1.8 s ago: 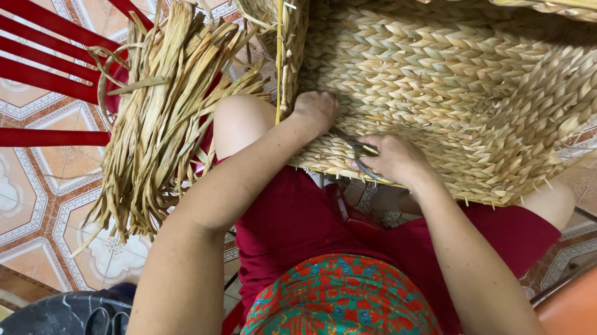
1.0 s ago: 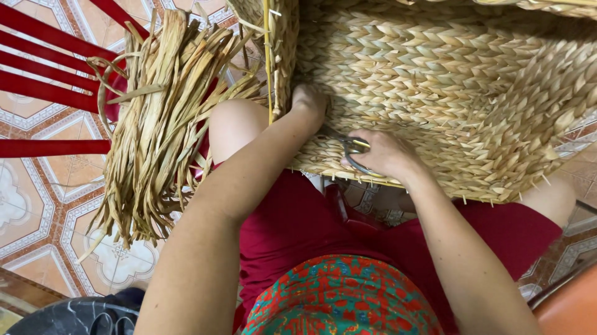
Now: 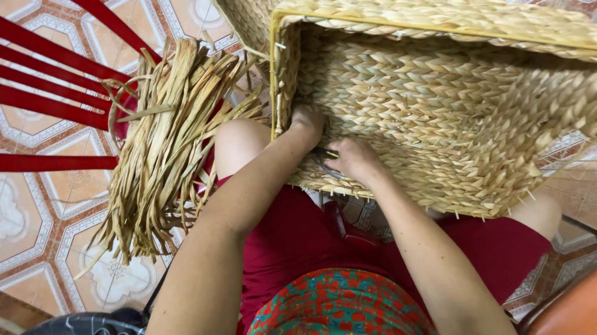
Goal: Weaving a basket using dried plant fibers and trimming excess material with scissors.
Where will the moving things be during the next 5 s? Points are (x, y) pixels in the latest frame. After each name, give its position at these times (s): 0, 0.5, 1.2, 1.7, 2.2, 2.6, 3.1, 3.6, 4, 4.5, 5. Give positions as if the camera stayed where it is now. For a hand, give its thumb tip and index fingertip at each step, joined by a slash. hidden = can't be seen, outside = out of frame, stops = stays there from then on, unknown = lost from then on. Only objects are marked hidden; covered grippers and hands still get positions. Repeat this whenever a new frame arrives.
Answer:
large rectangular woven basket with yellow rim: (424, 104) (408, 104) (403, 101) (389, 94) (387, 86) (400, 70) outside outside (411, 34) (404, 33) (391, 26)
metal scissors with gray and yellow handles: (326, 158) (385, 173) outside outside outside hidden hidden hidden hidden hidden hidden
left hand: (315, 127)/(314, 120) (320, 127)/(328, 119) (263, 96)/(253, 51) (260, 92)/(258, 43) (264, 93)/(252, 50) (260, 88)/(242, 49) (197, 79)/(230, 67) (212, 83)/(232, 66) (270, 104)/(278, 103) (245, 98)/(263, 95) (257, 91)/(273, 91)
right hand: (326, 166)/(329, 151) (370, 185)/(379, 159) outside (531, 254)/(556, 234) (531, 99)/(556, 81) outside outside outside (589, 83)/(572, 41) (562, 97)/(554, 84) outside

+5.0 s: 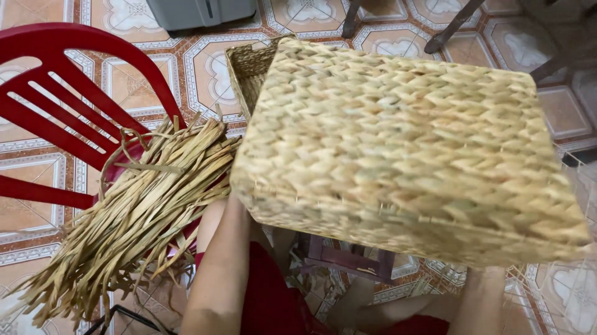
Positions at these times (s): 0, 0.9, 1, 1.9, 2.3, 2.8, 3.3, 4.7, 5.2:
large rectangular woven basket with yellow rim: (401, 149) (413, 206) (413, 208) (404, 206) (409, 189) (419, 197) (433, 235) (433, 235) (415, 225)
metal scissors with gray and yellow handles: hidden hidden hidden hidden hidden hidden outside outside (426, 305)
left hand: (276, 157)/(287, 161) (287, 155)/(296, 158) (288, 154)/(297, 158) (293, 147)/(301, 142) (296, 129)/(306, 128) (299, 146)/(307, 137) (309, 260)/(315, 263) (336, 267)/(342, 266) (337, 269)/(341, 270)
right hand: (591, 207)/(573, 183) (563, 163)/(551, 149) (562, 159)/(549, 146) (547, 158)/(537, 146) (532, 130)/(522, 121) (552, 270)/(539, 255) outside outside (424, 332)/(412, 296)

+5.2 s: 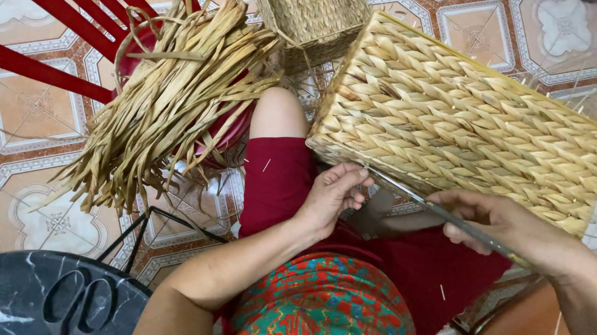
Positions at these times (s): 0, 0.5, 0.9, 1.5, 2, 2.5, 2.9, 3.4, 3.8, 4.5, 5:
large rectangular woven basket with yellow rim: (457, 126) (453, 123) (453, 121) (453, 122) (460, 125) (460, 125) (470, 130) (467, 125) (464, 123) (452, 125) (461, 130)
metal scissors with gray and yellow handles: (446, 215) (445, 205) (468, 224) (458, 219) (441, 213) (485, 247) (492, 249) (467, 226) (454, 218) (418, 210) (415, 223)
left hand: (361, 173)/(364, 175) (360, 174)/(363, 177) (364, 187)/(368, 182) (367, 172)/(368, 174) (361, 182)/(362, 182) (389, 198)/(394, 193) (398, 179)/(399, 181) (384, 186)/(385, 187) (381, 188)/(381, 188) (332, 154)/(335, 154) (331, 156)/(332, 155)
right hand: (443, 234)/(433, 205) (443, 212)/(434, 196) (475, 255)/(457, 213) (449, 237)/(447, 212) (422, 218)/(422, 203) (484, 270)/(475, 237) (484, 269)/(479, 238) (453, 239)/(450, 216) (440, 225)/(440, 212) (410, 225)/(404, 202) (414, 245)/(404, 213)

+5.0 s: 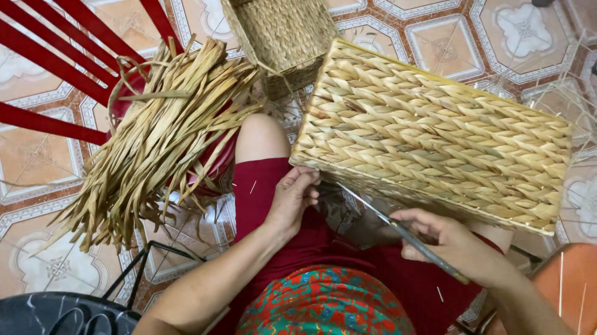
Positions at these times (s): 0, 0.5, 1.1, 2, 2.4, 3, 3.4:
large rectangular woven basket with yellow rim: (434, 138) (434, 137) (430, 134) (435, 148) (424, 134) (400, 146) (404, 145)
metal scissors with gray and yellow handles: (403, 232) (375, 212) (451, 226) (576, 216) (528, 229) (494, 243) (495, 244)
left hand: (315, 175)/(316, 174) (315, 176)/(316, 174) (297, 160)/(306, 168) (324, 40)/(328, 45) (297, 98)/(308, 117) (301, 146)/(302, 120) (302, 144)/(306, 120)
right hand: (404, 254)/(392, 223) (372, 228)/(362, 204) (464, 250)/(453, 216) (563, 205)/(579, 201) (538, 230)/(520, 227) (488, 238)/(491, 234) (488, 239)/(499, 237)

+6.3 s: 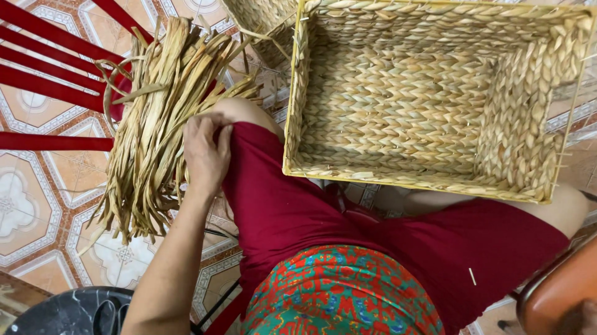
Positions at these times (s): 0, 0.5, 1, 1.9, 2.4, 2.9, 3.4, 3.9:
large rectangular woven basket with yellow rim: (429, 100) hidden hidden (427, 83) (418, 74) (418, 79) (417, 82) (425, 80)
metal scissors with gray and yellow handles: hidden hidden (503, 206) (578, 123) (581, 65) (577, 64) (444, 179) (414, 173)

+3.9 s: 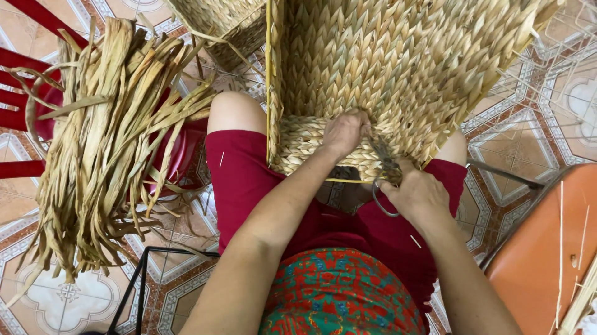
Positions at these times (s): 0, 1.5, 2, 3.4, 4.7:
large rectangular woven basket with yellow rim: (382, 73) (369, 78) (367, 79) (353, 79) (362, 80)
metal scissors with gray and yellow handles: (385, 167) (369, 158) (369, 157) (366, 153) (356, 147)
left hand: (367, 130)/(364, 130) (328, 122)/(343, 117) (340, 124)/(348, 117) (327, 116)/(328, 117) (336, 114)/(331, 113)
right hand: (380, 185)/(400, 167) (362, 171)/(378, 155) (360, 172)/(378, 160) (361, 161)/(374, 147) (351, 161)/(364, 146)

